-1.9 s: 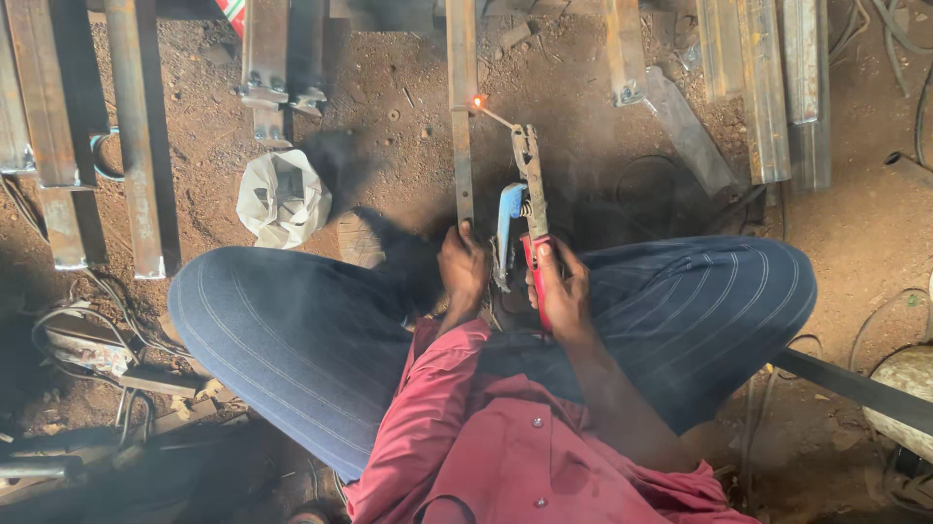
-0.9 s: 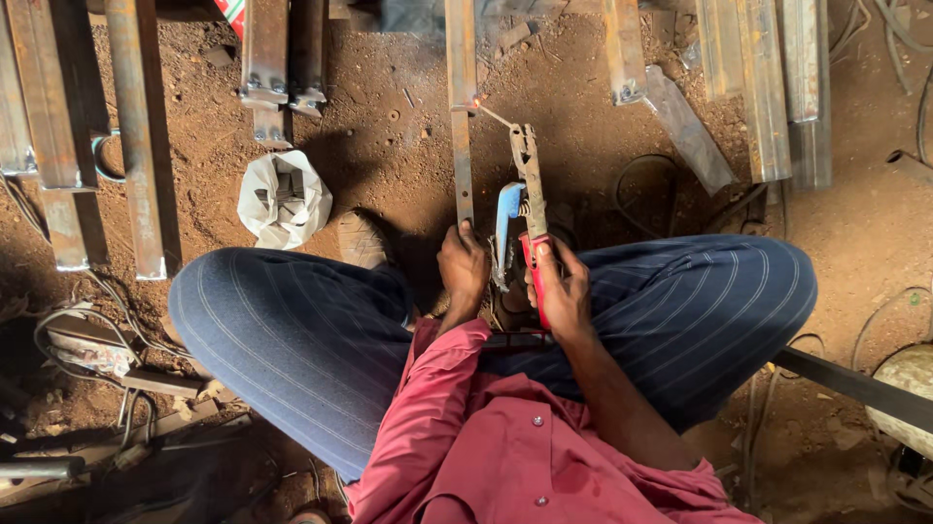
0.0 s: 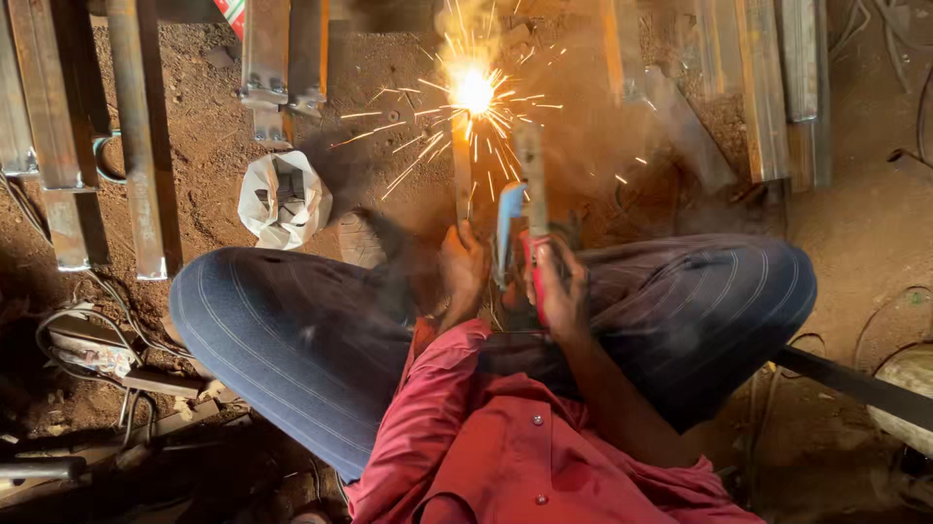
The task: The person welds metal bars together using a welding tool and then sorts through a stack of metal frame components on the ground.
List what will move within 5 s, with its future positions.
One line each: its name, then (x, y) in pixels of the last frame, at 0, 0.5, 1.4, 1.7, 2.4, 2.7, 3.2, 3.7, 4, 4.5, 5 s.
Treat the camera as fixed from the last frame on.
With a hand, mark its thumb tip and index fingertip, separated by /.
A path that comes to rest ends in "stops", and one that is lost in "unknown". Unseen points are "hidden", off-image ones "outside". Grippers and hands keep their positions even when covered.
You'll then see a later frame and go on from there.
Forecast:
right hand: (543, 250)/(530, 238) (541, 248)/(532, 240) (543, 250)/(530, 243) (545, 245)/(534, 233) (541, 245)/(532, 235) (539, 245)/(529, 240) (551, 242)/(530, 241) (564, 236)/(540, 246) (555, 241)/(541, 231) (542, 241)/(531, 235) (538, 244)/(530, 241)

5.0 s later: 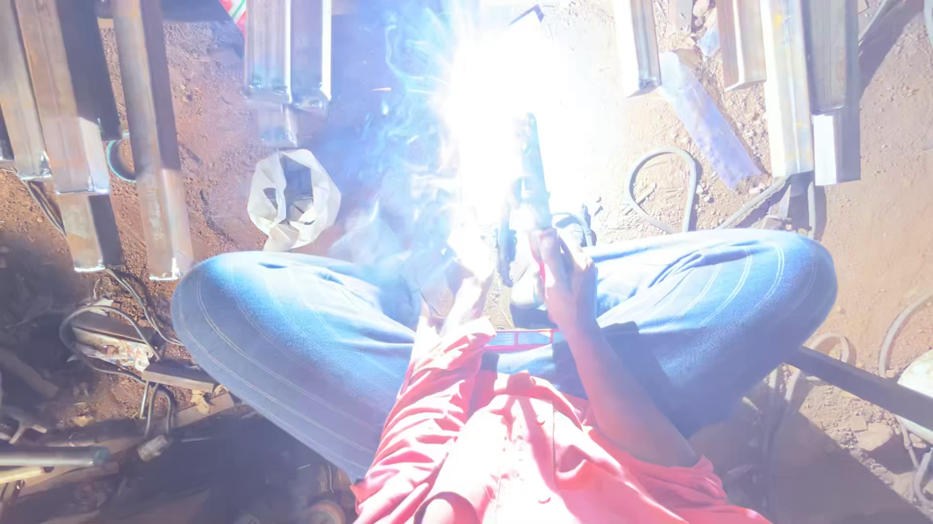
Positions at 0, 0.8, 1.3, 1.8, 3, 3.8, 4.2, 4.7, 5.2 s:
red and blue welding electrode holder: (535, 208) (496, 213) (497, 212) (498, 213) (495, 215) (498, 211) (504, 211) (648, 183) (654, 190)
flat metal strip with holes: (468, 165) (465, 148) (465, 132) (466, 132) (466, 153) (466, 136) (462, 131) (462, 213) (465, 252)
square steel tube: (470, 55) (470, 55) (470, 55) (470, 55) (470, 55) (470, 55) (470, 55) (470, 55) (488, 50)
left hand: (472, 220)/(474, 235) (486, 233)/(473, 230) (484, 229)/(470, 234) (478, 233)/(471, 236) (482, 239)/(479, 234) (480, 228)/(472, 225) (474, 223)/(473, 232) (482, 232)/(466, 248) (459, 12)/(425, 23)
right hand: (545, 241)/(537, 237) (516, 251)/(526, 225) (515, 248)/(526, 226) (516, 248)/(529, 228) (515, 252)/(521, 231) (516, 246)/(528, 223) (525, 249)/(532, 227) (652, 213)/(618, 205) (658, 222)/(621, 214)

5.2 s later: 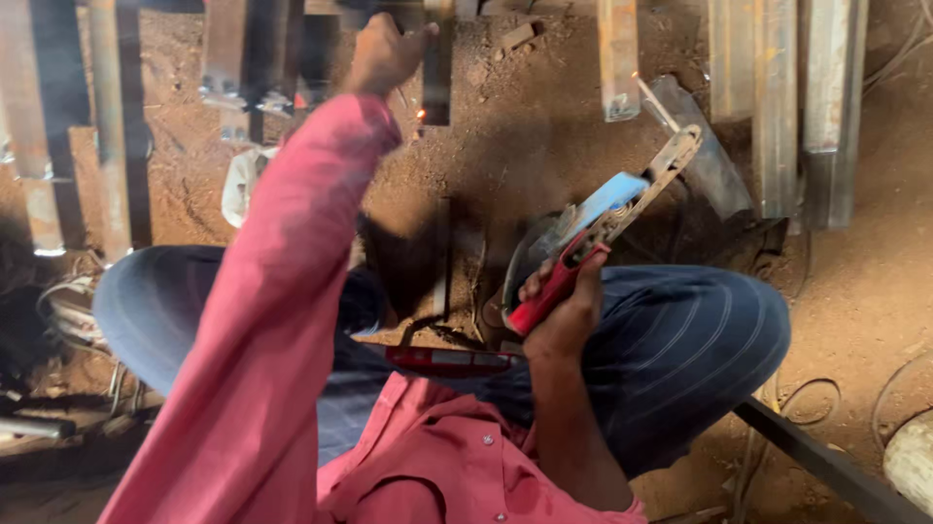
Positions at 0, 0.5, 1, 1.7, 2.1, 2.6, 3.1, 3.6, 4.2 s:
red and blue welding electrode holder: (605, 226) (608, 220) (599, 224) (597, 225) (550, 236) (492, 251) (481, 250) (481, 248) (491, 245)
square steel tube: (436, 65) (434, 61) (451, 51) (448, 60) (404, 75) stops
dark welding eye-shield glass: hidden hidden hidden hidden (306, 38) (98, 96) (106, 100) (98, 106) (117, 95)
left hand: (430, 19)/(397, 28) (438, 31)/(434, 40) (457, 38)/(428, 15) (461, 6)/(437, 5) (352, 54)/(315, 61) (119, 73)/(133, 80) (129, 72)/(138, 87) (121, 75)/(134, 70) (138, 69)/(110, 44)
right hand: (605, 261)/(571, 247) (605, 254)/(573, 253) (596, 256)/(570, 241) (599, 258)/(567, 252) (527, 276)/(527, 262) (493, 292)/(483, 277) (482, 284)/(470, 276) (482, 282)/(475, 268) (489, 283)/(480, 275)

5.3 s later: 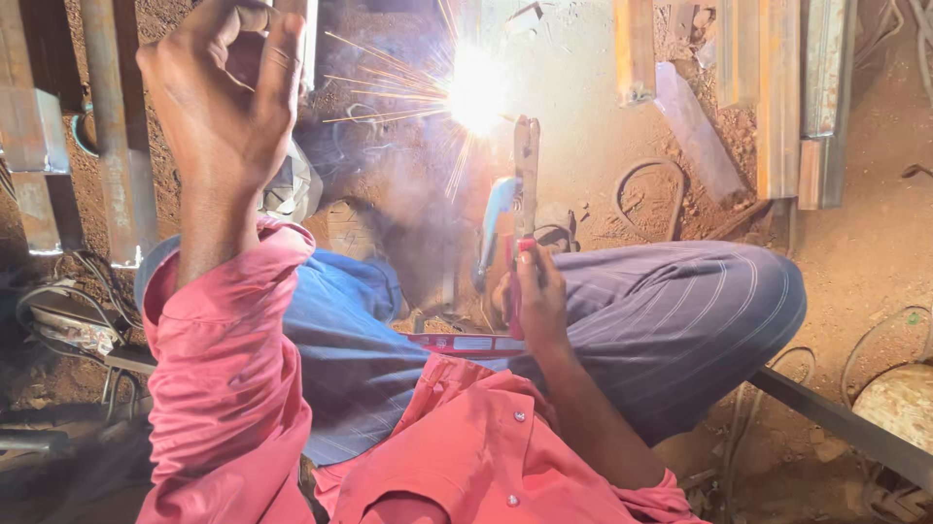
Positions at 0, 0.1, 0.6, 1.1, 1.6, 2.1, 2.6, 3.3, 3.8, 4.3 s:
red and blue welding electrode holder: (520, 221) (522, 221) (522, 221) (531, 215) (520, 213) (524, 214) (457, 224) (458, 219) (457, 215) (453, 221)
dark welding eye-shield glass: (248, 52) (247, 48) (247, 55) (239, 49) (239, 54) stops
left hand: (280, 18)/(273, 23) (279, 24)/(276, 32) (284, 20)/(274, 23) (269, 26)/(271, 38) (274, 30)/(267, 55) (270, 35)/(264, 30) (270, 30)/(263, 49) (272, 34)/(265, 44) (271, 31)/(268, 47) (269, 37)/(263, 34)
right hand: (524, 251)/(512, 253) (525, 254)/(509, 249) (526, 254)/(513, 262) (533, 250)/(518, 248) (524, 251)/(512, 241) (516, 258)/(515, 238) (469, 267)/(483, 253) (471, 265)/(480, 245) stops

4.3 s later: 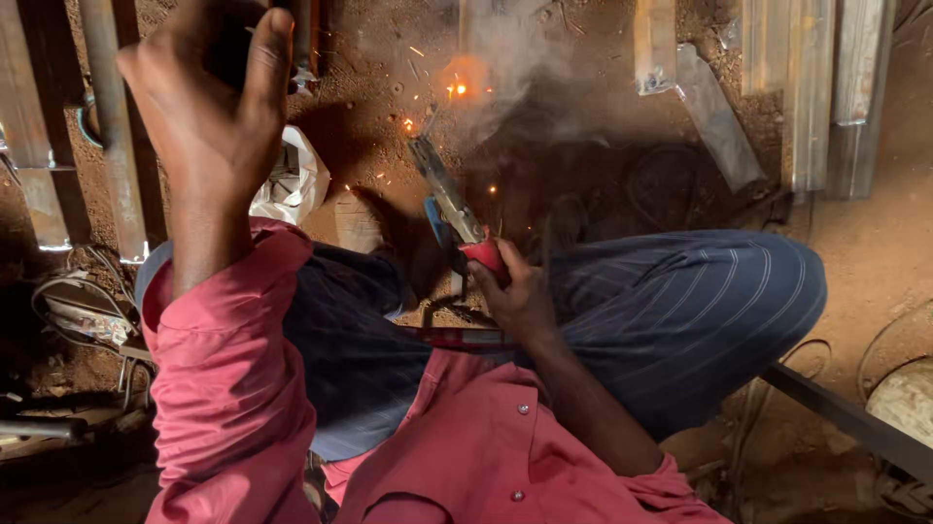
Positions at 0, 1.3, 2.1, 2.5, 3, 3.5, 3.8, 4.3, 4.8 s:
red and blue welding electrode holder: (458, 215) (476, 207) (508, 190) (511, 190) (536, 192) (607, 186) (618, 173) (607, 177) (595, 174)
square steel tube: (474, 44) (474, 44) (474, 44) (474, 44) (474, 44) (474, 44) outside outside outside
dark welding eye-shield glass: (230, 51) (237, 44) (233, 52) (233, 52) (243, 47) (356, 36) outside outside outside
left hand: (266, 28)/(260, 24) (268, 30)/(232, 6) (265, 34)/(235, 35) (262, 29)/(257, 36) (287, 6)/(266, 30) (380, 21)/(365, 22) outside outside outside
right hand: (471, 263)/(484, 237) (476, 267)/(502, 237) (497, 253)/(497, 234) (497, 253)/(500, 252) (516, 252)/(524, 235) (568, 234)/(562, 243) (565, 238)/(558, 252) (570, 231)/(569, 233) (560, 229)/(562, 232)

